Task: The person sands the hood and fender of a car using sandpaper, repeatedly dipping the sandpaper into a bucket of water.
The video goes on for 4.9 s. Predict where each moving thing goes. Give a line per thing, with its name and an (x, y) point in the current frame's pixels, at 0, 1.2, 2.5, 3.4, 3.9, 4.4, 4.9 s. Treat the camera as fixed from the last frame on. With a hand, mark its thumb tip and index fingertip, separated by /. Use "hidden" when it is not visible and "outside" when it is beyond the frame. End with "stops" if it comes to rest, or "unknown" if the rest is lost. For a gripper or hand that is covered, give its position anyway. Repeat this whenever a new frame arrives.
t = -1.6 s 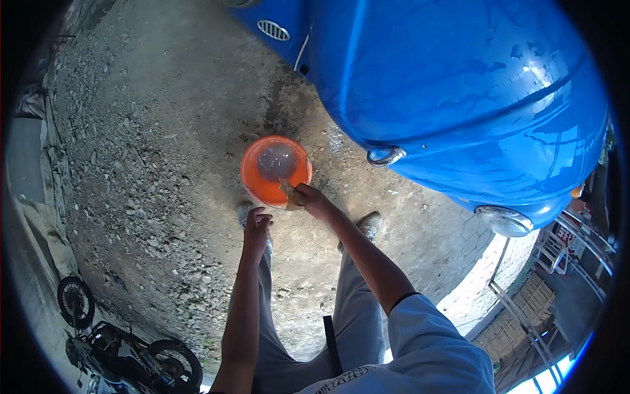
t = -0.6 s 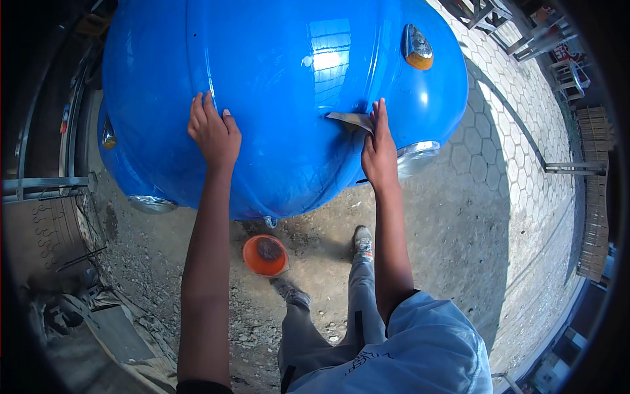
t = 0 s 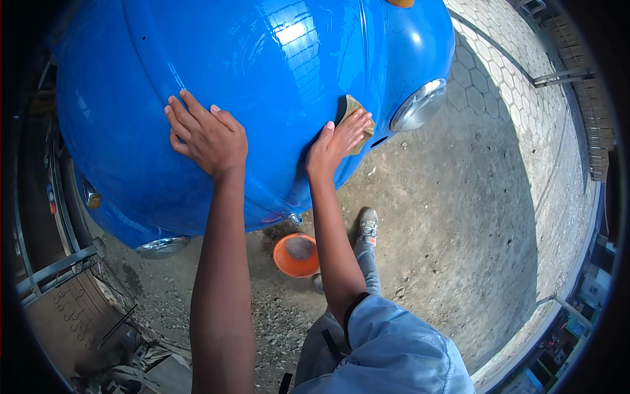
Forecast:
tan sandpaper sheet: (355, 123) (334, 122) (298, 83) outside (375, 144) (336, 233) (295, 251)
right hand: (331, 122)/(361, 114) (325, 122)/(355, 98) (290, 87)/(300, 49) outside (381, 130)/(370, 125) (340, 230)/(330, 208) (307, 249)/(298, 233)

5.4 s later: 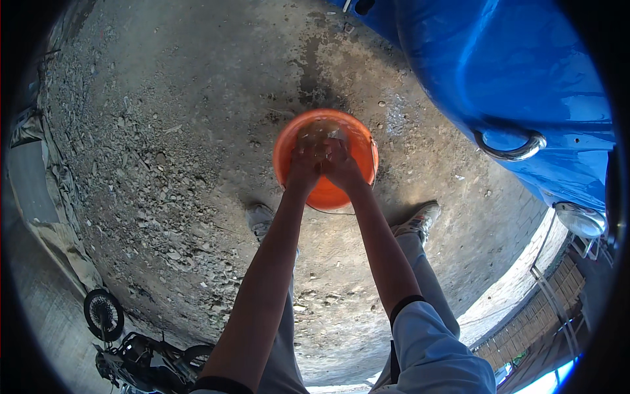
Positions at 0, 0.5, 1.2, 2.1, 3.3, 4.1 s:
tan sandpaper sheet: (320, 144) (321, 153) (360, 191) hidden hidden hidden
left hand: (317, 162)/(312, 141) (320, 168)/(319, 162) (354, 188)/(351, 163) unknown
right hand: (322, 163)/(326, 140) (318, 180)/(315, 169) (384, 212)/(391, 194) unknown

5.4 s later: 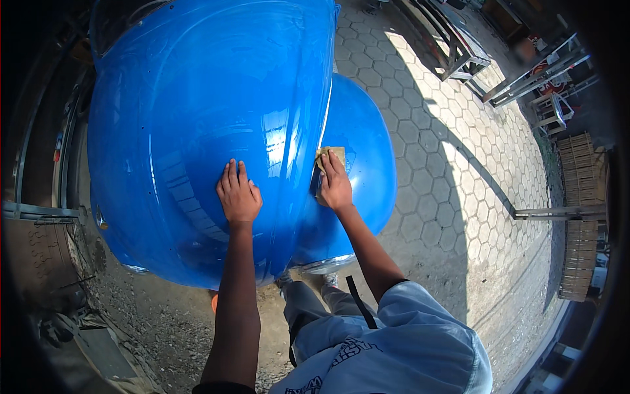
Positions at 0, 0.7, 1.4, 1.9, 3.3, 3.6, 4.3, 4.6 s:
tan sandpaper sheet: (330, 165) (337, 189) (332, 170) (332, 199) (339, 146) (353, 113) (336, 145) (359, 114)
right hand: (323, 180)/(326, 158) (331, 197)/(336, 177) (328, 182)/(328, 164) (328, 218)/(319, 200) (342, 163)/(336, 143) (345, 129)/(347, 113) (338, 165)/(329, 146) (353, 132)/(352, 113)

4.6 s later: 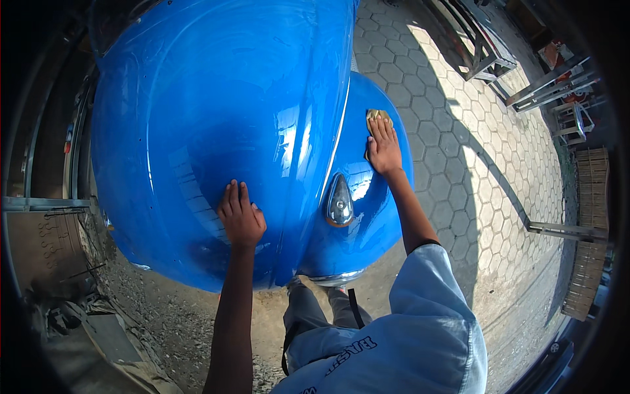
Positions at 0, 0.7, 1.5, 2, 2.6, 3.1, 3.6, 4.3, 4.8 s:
tan sandpaper sheet: (378, 123) (348, 169) (279, 318) (247, 325) (239, 295) (250, 293) (257, 303) (253, 304) (289, 314)
orange plastic bucket: (230, 304) (230, 304) (230, 304) (230, 304) (230, 304) (236, 303) (234, 304) (252, 305) (274, 315)
left hand: (250, 205)/(240, 183) (253, 201)/(244, 178) (255, 317)/(259, 308) (238, 327)/(240, 326) (242, 315)/(241, 313) (252, 312)/(248, 308) (249, 314)/(241, 311) (262, 319)/(258, 317) (285, 331)/(284, 331)
right hand: (370, 142)/(370, 121) (354, 185)/(347, 169) (291, 306)/(276, 314) (246, 321)/(247, 319) (246, 306)/(239, 296) (249, 299)/(248, 294) (253, 305)/(255, 301) (251, 303)/(253, 299) (290, 317)/(291, 314)

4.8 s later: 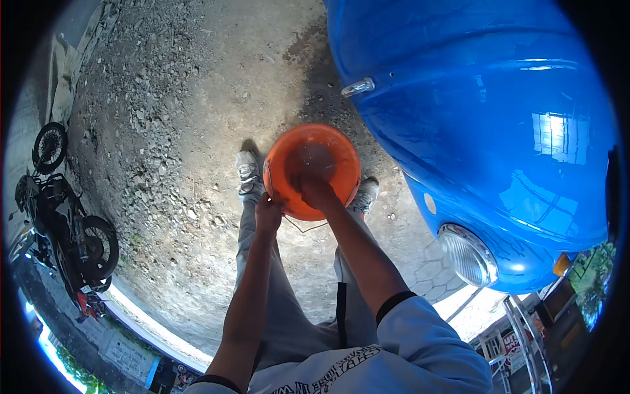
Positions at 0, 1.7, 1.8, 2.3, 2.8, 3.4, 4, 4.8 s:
tan sandpaper sheet: (303, 181) (437, 252) (479, 252) (520, 261) (477, 222) (447, 210) (465, 224) (445, 211)
orange plastic bucket: (312, 171) (347, 194) stops
left hand: (284, 200)/(280, 196) (423, 237)/(424, 225) (459, 241)/(461, 228) (502, 266)/(515, 254) (501, 222)/(480, 200) (453, 211)/(447, 197) (473, 241)/(464, 215) (452, 208)/(450, 198)
right hand: (300, 185)/(302, 183) (448, 260)/(446, 243) (491, 282)/(502, 263) (512, 289)/(535, 265) (551, 276)/(563, 268) (554, 265)/(565, 258) (535, 270)/(551, 262) (525, 270)/(543, 259)

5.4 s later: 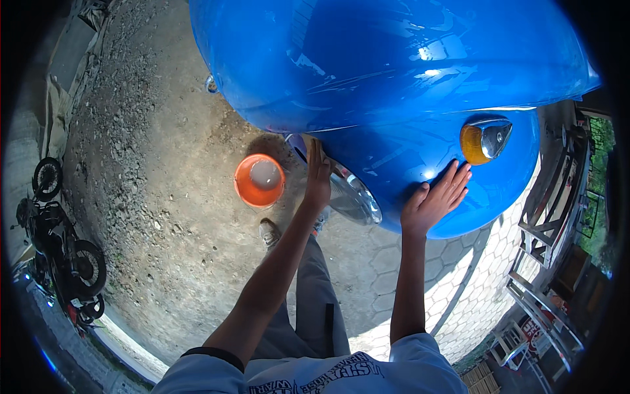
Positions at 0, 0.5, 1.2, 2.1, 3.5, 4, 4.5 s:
tan sandpaper sheet: (314, 153) (302, 149) (294, 151) (359, 153) (411, 138) (507, 165) (524, 149)
left hand: (322, 155)/(313, 137) (302, 144)/(305, 136) (292, 142)/(302, 134) (376, 189)/(383, 156) (375, 117)/(385, 104) (423, 80)/(441, 48) (413, 80)/(424, 43)
right hand: (428, 182)/(457, 161) (353, 200)/(344, 179) (358, 201)/(350, 180) (440, 212)/(466, 192) (392, 168)/(401, 133) (481, 161)/(505, 155) (501, 148)/(520, 138)

